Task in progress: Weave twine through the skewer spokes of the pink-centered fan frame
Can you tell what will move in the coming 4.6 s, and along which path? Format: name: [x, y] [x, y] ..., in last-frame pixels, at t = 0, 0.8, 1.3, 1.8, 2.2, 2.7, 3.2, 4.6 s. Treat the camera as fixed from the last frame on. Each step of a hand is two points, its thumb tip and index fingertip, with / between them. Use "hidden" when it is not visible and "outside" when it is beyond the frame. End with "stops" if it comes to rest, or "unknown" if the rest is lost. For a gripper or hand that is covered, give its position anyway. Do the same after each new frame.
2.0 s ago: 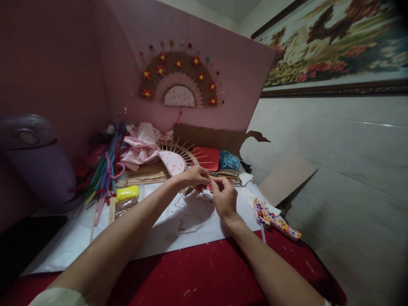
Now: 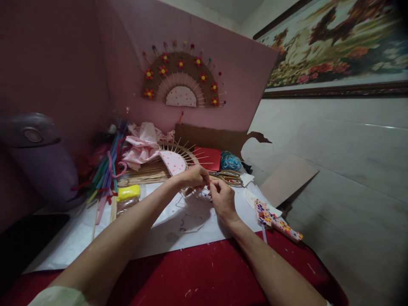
left hand: [205, 184]/[208, 186] [205, 185]/[210, 186] [209, 177]/[207, 177] [210, 178]/[207, 180] [204, 180]/[206, 181] [207, 178]/[207, 180] [206, 179]/[205, 181] [209, 183]/[207, 186]

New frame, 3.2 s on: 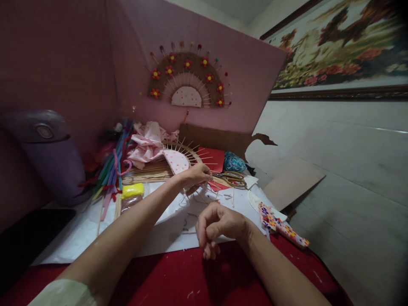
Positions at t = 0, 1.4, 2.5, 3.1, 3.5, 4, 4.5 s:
left hand: [210, 180]/[208, 182] [213, 184]/[210, 187] [209, 186]/[212, 190] [208, 184]/[212, 188] [208, 186]/[212, 190] [208, 188]/[214, 192] [208, 189]/[212, 192]
right hand: [209, 234]/[201, 244] [212, 185]/[214, 185] [214, 188]/[220, 192] stops

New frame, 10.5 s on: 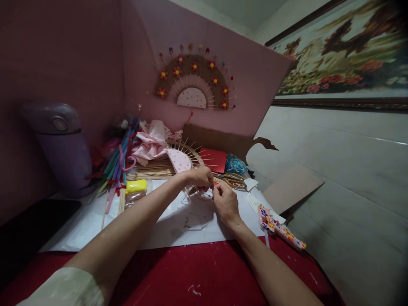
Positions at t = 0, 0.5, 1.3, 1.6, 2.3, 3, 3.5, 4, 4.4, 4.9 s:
jute twine strand: [214, 185] [214, 188] [214, 186] [214, 183] [213, 179] [212, 185] [212, 185] [209, 177] stops
left hand: [208, 187]/[210, 191] [209, 190]/[211, 194] [211, 188]/[211, 191] [211, 186]/[209, 187] [215, 181]/[208, 183] [211, 178]/[209, 182] [215, 180]/[210, 182] [210, 169]/[207, 169] [178, 161]/[171, 159] [188, 169]/[187, 166]
right hand: [215, 187]/[213, 193] [215, 189]/[214, 197] [215, 188]/[215, 194] [217, 186]/[216, 189] [216, 182]/[216, 179] unknown

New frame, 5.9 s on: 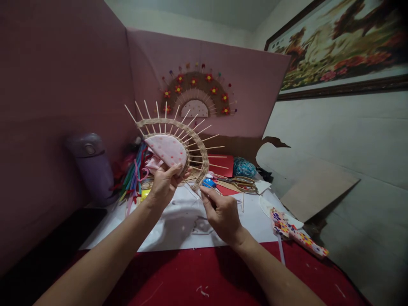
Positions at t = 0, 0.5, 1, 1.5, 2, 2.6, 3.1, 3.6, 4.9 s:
pink-centered skewer fan frame: [175, 148] [170, 155] [174, 156] [166, 156] [167, 153] [170, 156] [171, 155] [166, 158] [184, 167]
jute twine strand: [200, 188] [200, 187] [200, 190] [202, 192] [210, 187] [205, 191] [209, 188] [212, 184] [217, 182]
left hand: [184, 165]/[179, 158] [175, 165]/[171, 163] [181, 168]/[178, 170] [182, 170]/[181, 171] [186, 170]/[183, 166] [189, 172]/[187, 170] [185, 170]/[181, 169] [177, 167]/[175, 165] [201, 185]/[205, 182]
right hand: [203, 196]/[198, 188] [214, 188]/[205, 197] [204, 190]/[199, 192] [205, 193]/[204, 201] [212, 186]/[211, 194] [212, 184]/[208, 191] [211, 186]/[212, 192] [216, 185]/[213, 187] [220, 182]/[220, 183]

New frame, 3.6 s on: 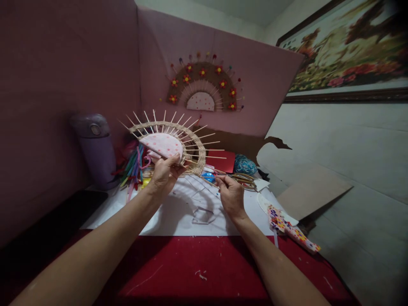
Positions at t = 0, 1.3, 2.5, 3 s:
pink-centered skewer fan frame: [171, 145] [188, 157] [187, 153] [180, 154]
left hand: [182, 156]/[179, 154] [204, 175]/[208, 174] [194, 188]/[204, 175] [192, 181]/[201, 168]
right hand: [218, 177]/[215, 179] [222, 174]/[222, 176] [219, 176]/[220, 180] [222, 173]/[226, 178]

